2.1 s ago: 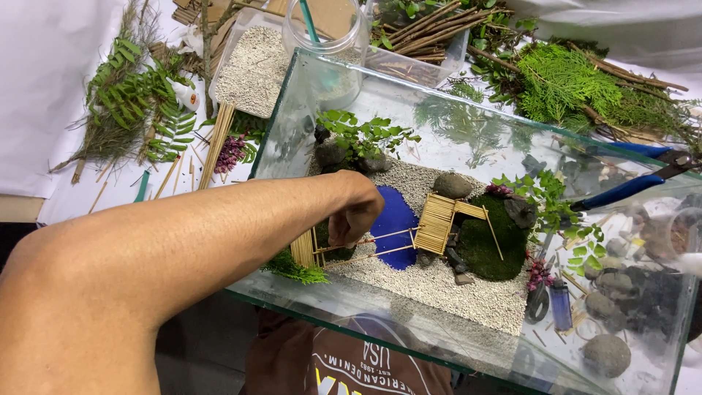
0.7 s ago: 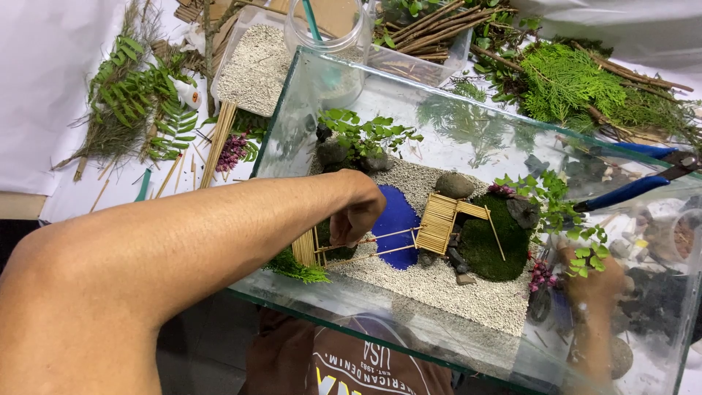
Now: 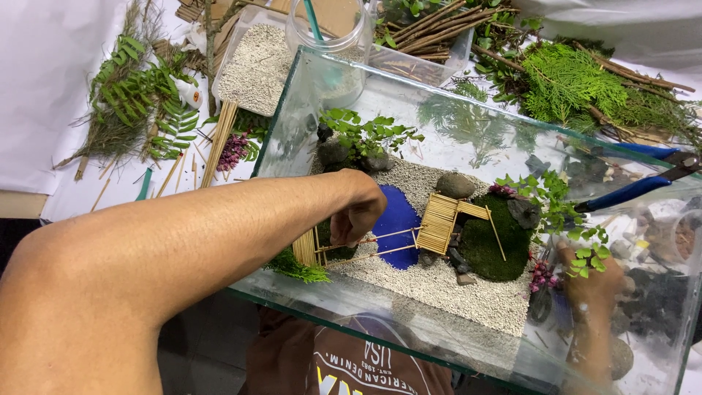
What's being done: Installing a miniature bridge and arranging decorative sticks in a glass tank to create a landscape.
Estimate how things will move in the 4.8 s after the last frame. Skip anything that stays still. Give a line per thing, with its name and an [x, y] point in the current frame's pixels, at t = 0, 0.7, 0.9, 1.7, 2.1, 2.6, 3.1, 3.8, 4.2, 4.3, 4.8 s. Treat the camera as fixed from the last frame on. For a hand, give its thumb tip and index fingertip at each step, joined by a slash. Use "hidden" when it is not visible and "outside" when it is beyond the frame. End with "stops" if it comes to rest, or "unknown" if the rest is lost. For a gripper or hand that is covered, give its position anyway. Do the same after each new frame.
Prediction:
left hand: [351, 247]/[341, 246] [351, 247]/[340, 246] [351, 247]/[339, 247] [351, 246]/[340, 246] [351, 246]/[341, 247] [352, 248]/[341, 247] [350, 248]/[341, 246] [361, 252]/[355, 244] [410, 230]/[381, 236] [378, 217]/[382, 222] [319, 238]/[318, 248]
right hand: [563, 244]/[569, 259] [571, 244]/[582, 260] [572, 240]/[574, 263] [578, 253]/[608, 240] [574, 250]/[610, 238] [567, 244]/[592, 242] [563, 245]/[583, 250] [575, 242]/[591, 242] unknown

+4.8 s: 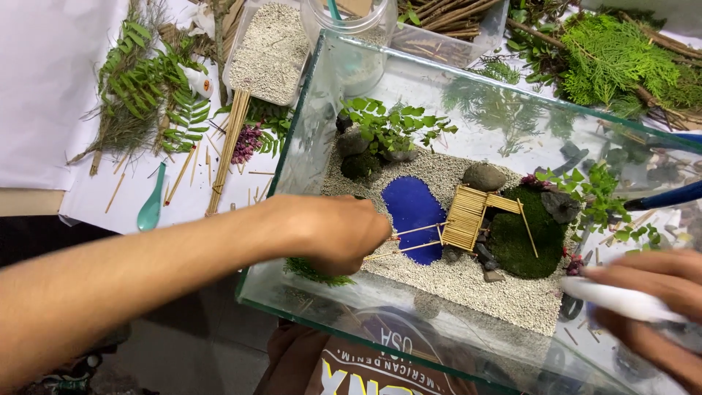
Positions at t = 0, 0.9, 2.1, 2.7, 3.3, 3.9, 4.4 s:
white glue bottle: [621, 300] [397, 279] [377, 268] hidden hidden hidden [380, 264]
left hand: [339, 243]/[338, 253] [360, 220]/[343, 233] [361, 234]/[345, 243] [359, 234]/[347, 245] [359, 234]/[348, 246] [359, 236]/[348, 247] [364, 233]/[353, 244]
right hand: [605, 320]/[574, 274] [405, 290]/[418, 284] [385, 288]/[402, 279] [377, 276]/[390, 270] [369, 273]/[386, 274] [365, 267]/[382, 270] [399, 274]/[401, 272]

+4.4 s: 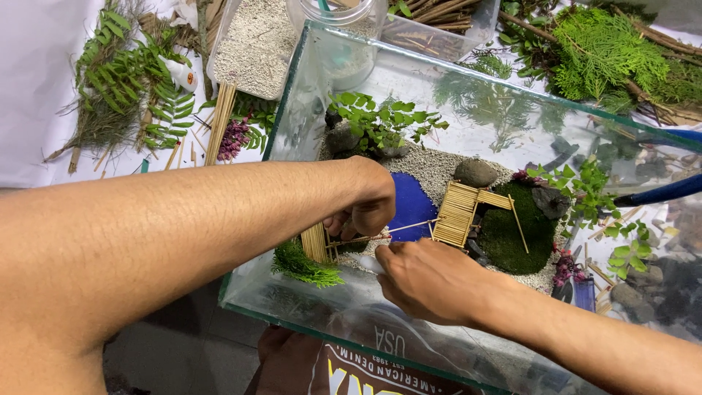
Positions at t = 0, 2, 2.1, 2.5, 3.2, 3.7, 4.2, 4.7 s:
white glue bottle: [372, 263] hidden [699, 293] hidden hidden hidden [643, 126] [605, 120]
left hand: [355, 231]/[344, 242] [168, 280]/[175, 254] [171, 299]/[174, 269] [249, 320]/[257, 290] [264, 303]/[272, 294] [256, 300]/[267, 294] [259, 286]/[267, 277] [262, 289]/[271, 280]

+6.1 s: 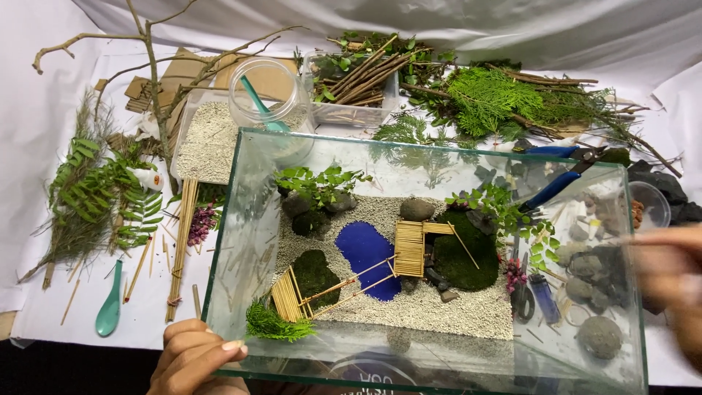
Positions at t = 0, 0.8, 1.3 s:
left hand: [214, 369]/[231, 346] [192, 388]/[233, 349] [199, 381]/[233, 352]
right hand: [580, 262]/[566, 242] [450, 245]/[461, 251] [457, 245]/[461, 247]

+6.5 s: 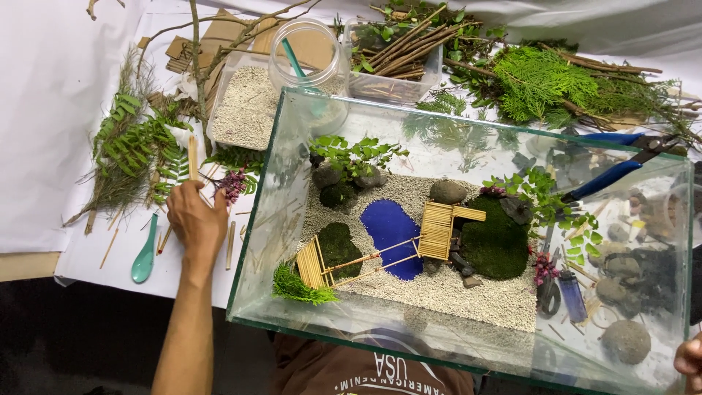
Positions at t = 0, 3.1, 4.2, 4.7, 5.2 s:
bundle of bamboo skewers: [193, 176] [191, 197] [72, 139] [474, 50] [564, 22]
left hand: [220, 193]/[201, 186] [196, 220]/[184, 221] [101, 183]/[120, 185] [438, 122]/[444, 139] [531, 74]/[530, 102]

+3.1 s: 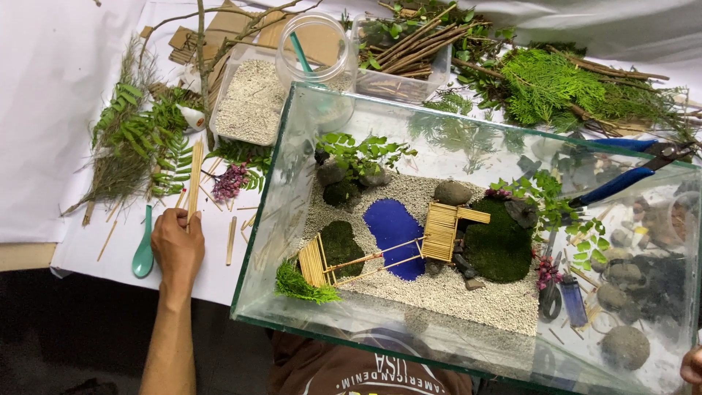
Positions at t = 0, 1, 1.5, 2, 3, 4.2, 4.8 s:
short thin wooden stick: hidden hidden hidden [652, 17] [646, 41] [650, 57] [648, 58]
bundle of bamboo skewers: [194, 192] [82, 130] [504, 53] [594, 29] [560, 41] [585, 39] [611, 33]
left hand: [198, 216]/[187, 216] [110, 176]/[128, 179] [463, 126]/[467, 143] [556, 80]/[553, 108] [529, 93]/[521, 114] [530, 86]/[523, 137] [539, 99]/[550, 89]

